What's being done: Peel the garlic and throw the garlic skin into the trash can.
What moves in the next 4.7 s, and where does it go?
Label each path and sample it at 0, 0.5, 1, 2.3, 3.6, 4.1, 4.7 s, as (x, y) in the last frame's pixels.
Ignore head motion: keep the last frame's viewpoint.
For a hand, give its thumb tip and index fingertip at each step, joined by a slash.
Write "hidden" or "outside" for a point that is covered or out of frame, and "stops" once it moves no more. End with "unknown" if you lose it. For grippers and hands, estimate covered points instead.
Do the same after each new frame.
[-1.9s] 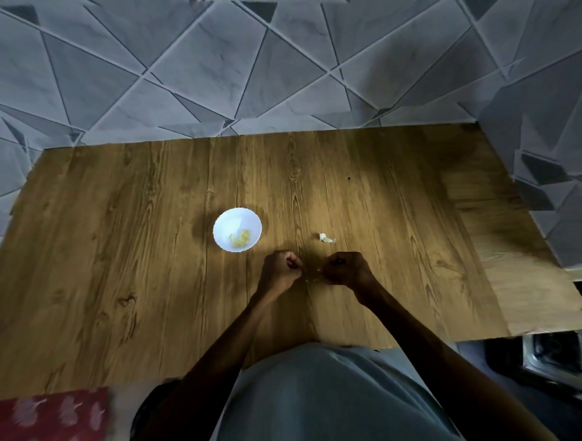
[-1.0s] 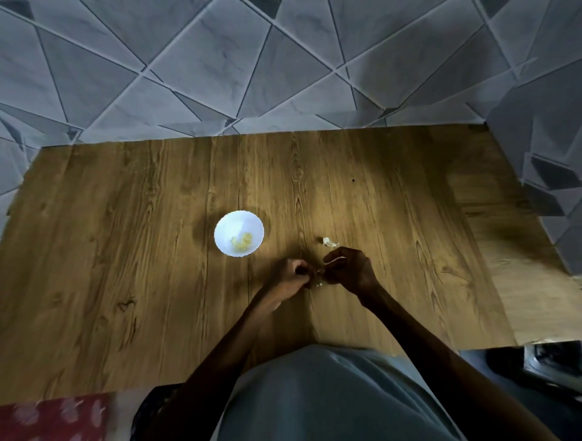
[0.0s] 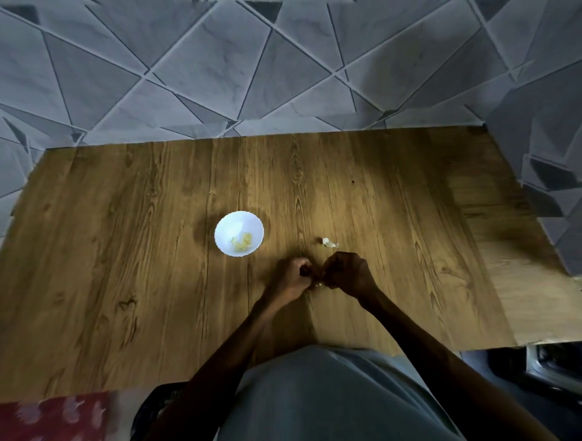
small garlic clove: (319, 274) (316, 273) (316, 274) (286, 264) stops
left hand: (313, 280)/(317, 273) (304, 274)/(309, 272) (305, 276)/(308, 272) (278, 275)/(282, 275) (280, 288)/(287, 284) (272, 285)/(281, 278) (282, 282)/(289, 277)
right hand: (325, 273)/(325, 270) (326, 271)/(322, 270) (327, 271)/(323, 271) (319, 272)/(311, 267) (327, 284)/(321, 283) (301, 299)/(296, 292) (335, 288)/(321, 276)

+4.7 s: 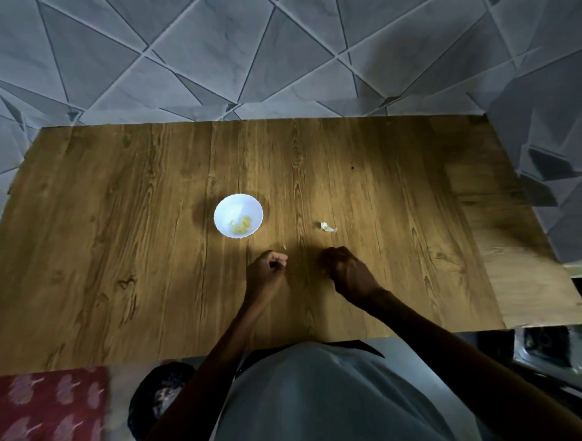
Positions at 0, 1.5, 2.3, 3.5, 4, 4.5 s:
bits of garlic skin: hidden (303, 261) (261, 271) (276, 284) (284, 294) (302, 290)
left hand: (280, 264)/(287, 259) (294, 253)/(306, 249) (257, 256)/(274, 248) (270, 270)/(288, 263) (277, 280)/(295, 274) (294, 278)/(309, 271)
right hand: (332, 271)/(319, 259) (312, 258)/(301, 255) (321, 273)/(313, 262) (319, 295)/(316, 294) (334, 293)/(322, 287) (327, 275)/(317, 269)

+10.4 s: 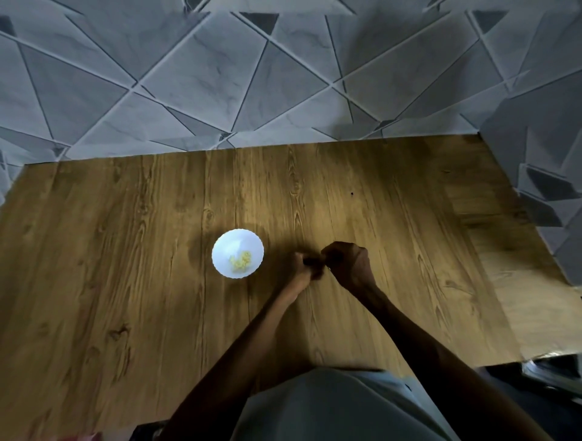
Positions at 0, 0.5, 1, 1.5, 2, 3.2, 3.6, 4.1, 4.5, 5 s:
right hand: (328, 256)/(324, 254) (334, 259)/(328, 256) (329, 259)/(324, 256) (328, 261)/(325, 257) (327, 261)/(325, 257) (332, 265)/(332, 258) (330, 264)/(326, 262) (328, 264)/(327, 267) (335, 263)/(335, 263) (336, 281)/(335, 286)

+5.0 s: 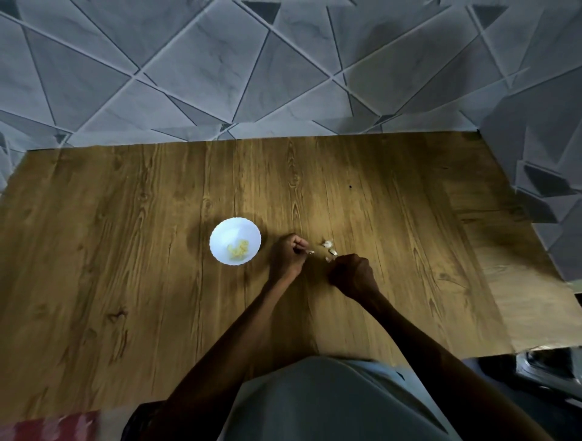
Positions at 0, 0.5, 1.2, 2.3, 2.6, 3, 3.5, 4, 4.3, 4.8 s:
small garlic clove: hidden hidden (330, 261) (311, 282) (304, 283) (304, 279) (305, 277) (303, 277) stops
left hand: (306, 250)/(307, 248) (306, 258)/(310, 256) (311, 258)/(314, 255) (305, 283)/(310, 285) (296, 285)/(296, 285) (296, 281)/(301, 280) (297, 280)/(298, 280) (299, 280)/(305, 281) (295, 279)/(301, 279) (295, 279)/(299, 278)
right hand: (332, 271)/(330, 275) (330, 271)/(334, 272) (337, 264)/(335, 263) (322, 283)/(317, 276) (317, 285)/(312, 282) (311, 278)/(310, 281) (311, 276)/(308, 278) (311, 277)/(305, 284) (320, 277)/(312, 280) (312, 280)/(308, 280)

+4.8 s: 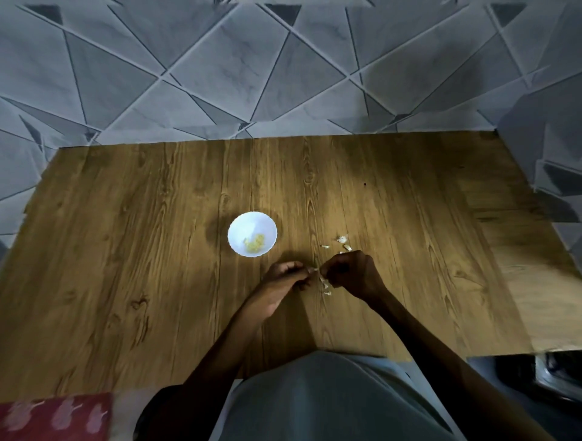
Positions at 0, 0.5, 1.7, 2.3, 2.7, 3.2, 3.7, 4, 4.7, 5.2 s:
small garlic clove: (315, 269) (316, 272) (311, 271) (309, 267) (312, 267) (319, 270) (320, 273) (321, 277) (299, 264) (299, 263)
left hand: (310, 272)/(314, 271) (308, 273)/(315, 274) (309, 271)/(312, 274) (305, 266)/(310, 270) (306, 268)/(311, 273) (306, 291)/(307, 283) (319, 278)/(320, 273) (313, 276)/(317, 274) (292, 286)/(295, 281) (274, 276)/(283, 273)
right hand: (327, 273)/(323, 272) (323, 271)/(320, 271) (320, 271)/(317, 272) (317, 267)/(313, 267) (319, 269)/(315, 267) (326, 271)/(322, 270) (326, 274)/(323, 276) (326, 273)/(325, 277) (303, 264)/(304, 264) (300, 291)/(298, 290)

